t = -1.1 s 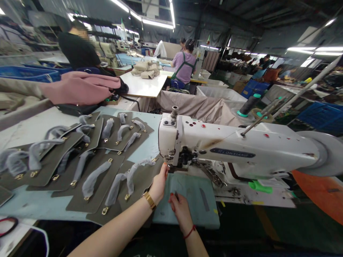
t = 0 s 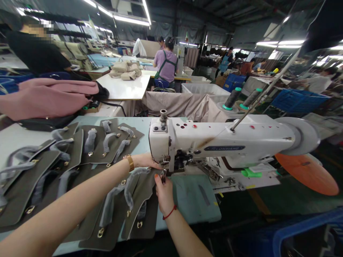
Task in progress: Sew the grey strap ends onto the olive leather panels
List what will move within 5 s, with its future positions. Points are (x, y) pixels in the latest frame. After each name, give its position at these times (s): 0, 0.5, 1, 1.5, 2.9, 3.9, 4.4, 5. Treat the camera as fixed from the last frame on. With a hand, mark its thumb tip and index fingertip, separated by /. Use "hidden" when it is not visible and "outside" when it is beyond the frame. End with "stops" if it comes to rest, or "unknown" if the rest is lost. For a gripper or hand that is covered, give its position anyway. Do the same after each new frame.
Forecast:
olive leather panel with grey strap: (138, 191) (148, 207) (155, 201) (157, 210) (152, 206) (154, 200) (154, 191) (155, 183)
small dark thread snips: hidden (169, 176) (172, 179) (176, 192) (172, 198) (172, 190) (171, 183) (170, 175)
left hand: (163, 169)/(169, 162) (164, 169)/(166, 167) (147, 173)/(150, 167) (157, 182)/(159, 174) (160, 186)/(161, 180) (161, 179)/(161, 174) (161, 172)/(161, 169) (162, 165)/(163, 161)

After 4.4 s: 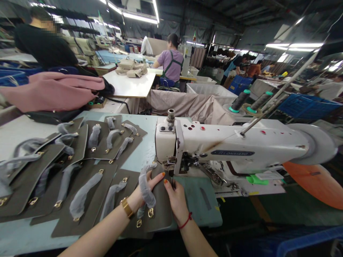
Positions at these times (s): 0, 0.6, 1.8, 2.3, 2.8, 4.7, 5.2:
olive leather panel with grey strap: (156, 191) (157, 183) (155, 181) (152, 178) (149, 175) (149, 168) (149, 170)
small dark thread snips: (174, 184) (173, 176) (175, 177) (173, 178) (172, 178) (170, 177) (172, 184)
left hand: (164, 173)/(164, 170) (165, 166)/(166, 161) (164, 170)/(165, 170) unknown
right hand: (166, 180)/(163, 184) (166, 173)/(163, 177) (170, 173)/(169, 182) unknown

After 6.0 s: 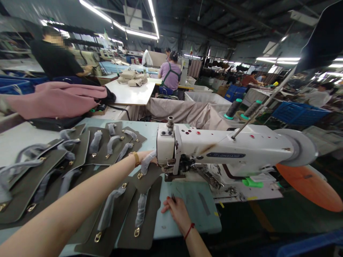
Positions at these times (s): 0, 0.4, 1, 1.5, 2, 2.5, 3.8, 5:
olive leather panel with grey strap: (149, 170) (149, 171) (148, 173) (151, 181) (152, 181) (152, 182) (153, 179) (154, 180)
small dark thread snips: (174, 198) (173, 199) (174, 201) (173, 200) (177, 187) hidden (170, 183) (171, 184)
right hand: (168, 195)/(164, 203) (168, 197)/(164, 204) (168, 198)/(164, 206) (168, 197)/(165, 205) (173, 183)/(168, 189) unknown

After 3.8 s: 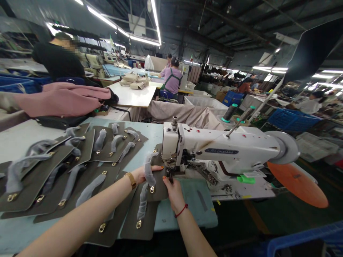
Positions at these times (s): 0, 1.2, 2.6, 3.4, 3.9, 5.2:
small dark thread snips: (171, 178) (172, 180) (180, 174) (180, 172) (178, 174) (175, 183)
right hand: (164, 177)/(162, 180) (165, 177)/(164, 181) (173, 174)/(178, 183) (173, 172)/(177, 181) (171, 172)/(170, 179) (167, 179)/(168, 189)

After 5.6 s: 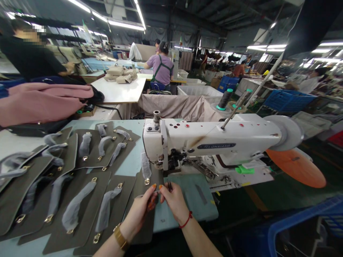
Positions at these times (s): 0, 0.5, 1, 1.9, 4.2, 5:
olive leather panel with grey strap: (152, 170) (152, 169) (152, 168) (152, 167) (141, 168) (140, 167)
small dark thread snips: (169, 186) (169, 182) (169, 185) (169, 183) (175, 199) (174, 200)
left hand: (155, 185)/(154, 200) (156, 186)/(155, 198) (157, 187)/(158, 199) (158, 184)/(160, 192) (156, 178)/(158, 181) (148, 173)/(154, 160)
right hand: (160, 185)/(162, 194) (162, 179)/(159, 194) (160, 184)/(161, 194) (161, 182)/(162, 191) (169, 198)/(168, 206) (169, 197)/(168, 206)

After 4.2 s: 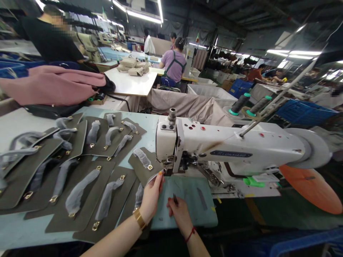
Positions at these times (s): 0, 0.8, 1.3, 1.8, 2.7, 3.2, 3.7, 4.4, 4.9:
olive leather panel with grey strap: (146, 164) (145, 163) (141, 166) (141, 162) (133, 175) (134, 182) (134, 183) (136, 174) (138, 168)
small dark thread snips: (175, 200) (175, 201) (174, 200) (172, 191) (168, 175) (171, 176) (170, 190) (170, 181) (170, 176)
left hand: (160, 177)/(162, 180) (151, 170)/(159, 157) (150, 173)/(160, 164) (149, 173)/(160, 164) (153, 180)/(161, 167) (156, 182)/(160, 167) (155, 181)/(160, 171) (156, 172)/(158, 167) (157, 165)/(158, 165)
right hand: (170, 198)/(168, 206) (169, 197)/(167, 206) (168, 192)/(165, 200) unknown

